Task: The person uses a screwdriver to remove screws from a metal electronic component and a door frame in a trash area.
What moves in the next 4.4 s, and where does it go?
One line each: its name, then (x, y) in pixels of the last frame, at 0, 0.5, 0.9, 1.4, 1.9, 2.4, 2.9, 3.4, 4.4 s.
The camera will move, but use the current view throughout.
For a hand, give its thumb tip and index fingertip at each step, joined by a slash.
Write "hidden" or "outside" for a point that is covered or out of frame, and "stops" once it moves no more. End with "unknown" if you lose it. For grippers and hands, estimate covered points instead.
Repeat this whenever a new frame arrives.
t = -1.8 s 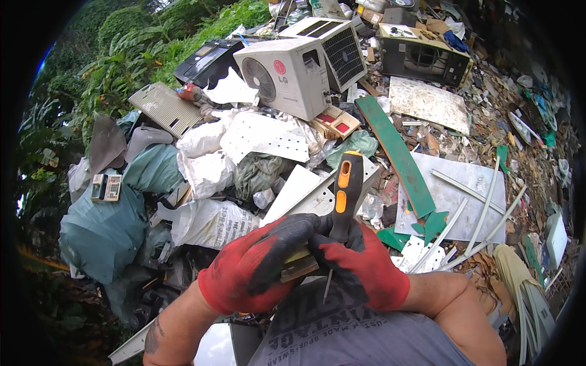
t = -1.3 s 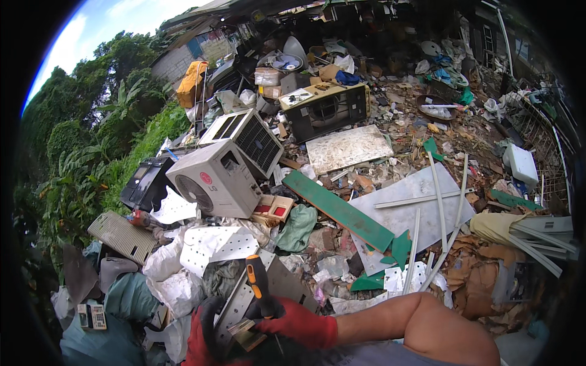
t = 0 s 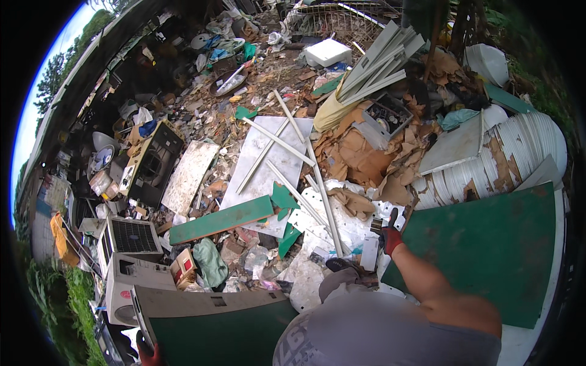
black and orange screwdriver: (392, 221) (418, 128) (388, 180) (334, 205) (190, 227) (94, 320) (105, 326) (103, 330) (99, 333)
small metal electronic component: (377, 226) (405, 137) hidden hidden hidden hidden hidden hidden hidden
green door panel with metal frame: (220, 331) (225, 330) (225, 331) (220, 347) outside outside outside outside (202, 349)
left hand: (158, 345)/(139, 332) (157, 351)/(138, 340) (162, 361)/(141, 348) (171, 365)/(155, 360) (170, 356)/(152, 345) (152, 346)/(145, 336) (147, 333)/(146, 329) (146, 333)/(141, 324) (154, 340)/(147, 332)
right hand: (381, 226)/(381, 228) (410, 127)/(408, 129) (382, 189)/(382, 187) (337, 208)/(338, 210) (191, 230)/(182, 222) (98, 325)/(81, 314) (110, 331)/(91, 319) (94, 331)/(83, 325) (87, 337)/(91, 331)

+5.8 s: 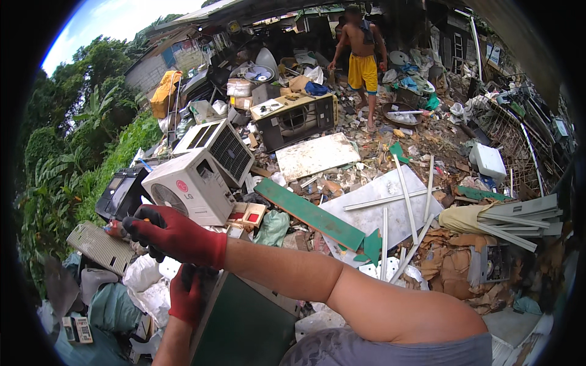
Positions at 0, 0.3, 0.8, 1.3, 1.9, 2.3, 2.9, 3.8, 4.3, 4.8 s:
black and orange screwdriver: (154, 238) (159, 234) (169, 226) (154, 230) (157, 236) (167, 240) (168, 247) (174, 235) (165, 229) (170, 235)
green door panel with metal frame: (249, 325) (230, 338) (227, 344) (235, 331) (231, 337) (235, 335) (235, 339) (232, 314) (237, 309) (242, 305)
left hand: (199, 273)/(201, 269) (204, 282)/(206, 274) (209, 275)/(209, 263) (200, 274)/(205, 268) (201, 276)/(206, 272) (202, 271)/(206, 266) (206, 273)/(209, 266) (200, 272)/(205, 268) (191, 263)/(200, 264) (196, 267)/(203, 263)
right hand: (130, 222)/(136, 234) (132, 232)/(135, 233) (142, 215)/(148, 223) (128, 221)/(140, 232) (126, 228)/(141, 237) (130, 208)/(143, 230) (134, 223)/(145, 234) (339, 190)/(319, 188) (346, 240)/(347, 224) (310, 134)/(327, 110)

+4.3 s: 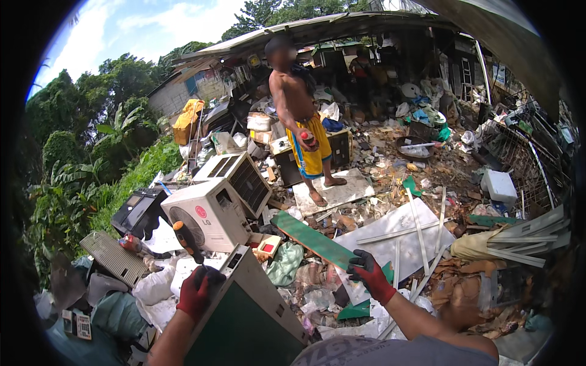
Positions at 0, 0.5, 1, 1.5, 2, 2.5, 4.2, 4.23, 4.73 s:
black and orange screwdriver: (188, 242) (191, 248) (185, 269) (183, 265) (182, 258) (184, 253) (182, 255) (182, 255) (175, 262)
green door panel with metal frame: (245, 320) (251, 317) (254, 310) (256, 311) (257, 311) (258, 315) (232, 342) (233, 340) (247, 323)
Coca-Cola bottle with red cap: (309, 141) (309, 141) (308, 137) (332, 129) (382, 292) (379, 293) (272, 295) (272, 304) (277, 365)
left hand: (208, 274)/(216, 276) (212, 279)/(219, 276) (214, 290)/(222, 289) (214, 287)/(222, 289) (213, 283)/(219, 288) (213, 281)/(220, 284) (213, 285)/(220, 281) (213, 284)/(221, 281) (213, 285)/(218, 288)
right hand: (353, 266)/(355, 252) (324, 168)/(339, 146) (310, 152)/(316, 132) (333, 148)/(333, 145) (372, 283)/(371, 286) (366, 298)/(364, 289) (267, 278)/(256, 272) (268, 291)/(258, 283) outside/(266, 361)

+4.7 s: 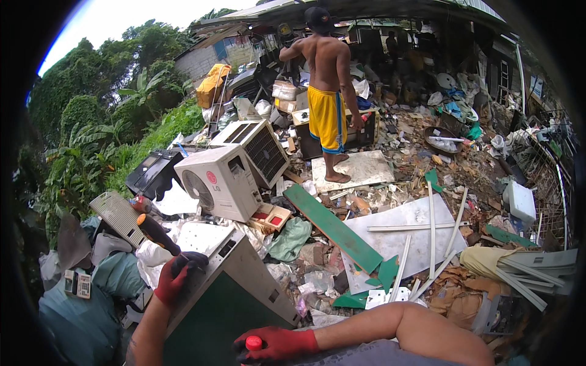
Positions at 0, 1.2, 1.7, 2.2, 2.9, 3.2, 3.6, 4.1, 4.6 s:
black and orange screwdriver: (160, 236) (170, 243) hidden hidden hidden hidden hidden hidden (150, 238)
green door panel with metal frame: (224, 307) (244, 311) (283, 306) (269, 295) (257, 308) (267, 303) (284, 317) (274, 313) (274, 335)
Coca-Cola bottle with red cap: (251, 351) (340, 319) (492, 318) (448, 351) outside outside (494, 351) (509, 328) (503, 326)
left hand: (195, 263)/(201, 266) (203, 270)/(211, 269) (194, 284)/(207, 273) (190, 253)/(197, 250) (189, 250)/(194, 249) (180, 242)/(192, 242) (183, 250)/(189, 248) (173, 254)/(179, 252) (196, 237)/(199, 232)
right hand: (247, 359)/(236, 347) (298, 285)/(296, 286) (353, 310)/(354, 289) (406, 337)/(427, 328) outside outside (494, 344)/(496, 349) (514, 320)/(514, 325) (512, 326)/(512, 326)

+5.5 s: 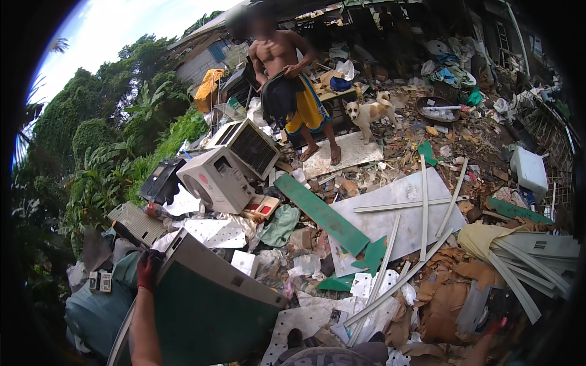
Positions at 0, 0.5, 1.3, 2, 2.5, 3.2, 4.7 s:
black and orange screwdriver: (128, 235) (147, 223) (135, 220) (138, 219) (133, 224) (134, 214) (129, 219)
green door panel with metal frame: (211, 302) (179, 294) (172, 293) (175, 293) (175, 291) (173, 296) (178, 291)
Coca-Cola bottle with red cap: (494, 322) (470, 348) hidden hidden hidden hidden hidden
left hand: (155, 241)/(160, 243) (167, 247)/(172, 246) (175, 243)/(178, 235) (176, 242)/(179, 234) (175, 236)/(180, 235) (175, 236)/(181, 233) (177, 230)/(183, 229)
right hand: (496, 317)/(500, 313) (363, 294)/(366, 286) (123, 210)/(129, 210) (129, 211)/(133, 211) (122, 203)/(129, 211) (123, 205)/(129, 209) (119, 201)/(126, 211)

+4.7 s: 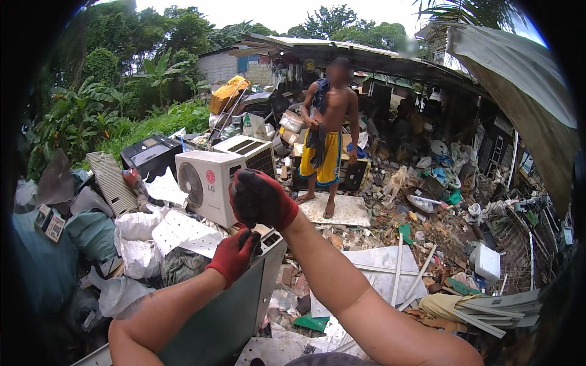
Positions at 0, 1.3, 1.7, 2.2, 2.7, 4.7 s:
black and orange screwdriver: (247, 203) (240, 196) (252, 200) (260, 205) (249, 208) (246, 197)
right hand: (242, 173)/(243, 191) (228, 176)/(230, 182) (248, 170)/(243, 188) (247, 176)/(249, 192) (237, 179)/(242, 197) (233, 177)/(234, 184)

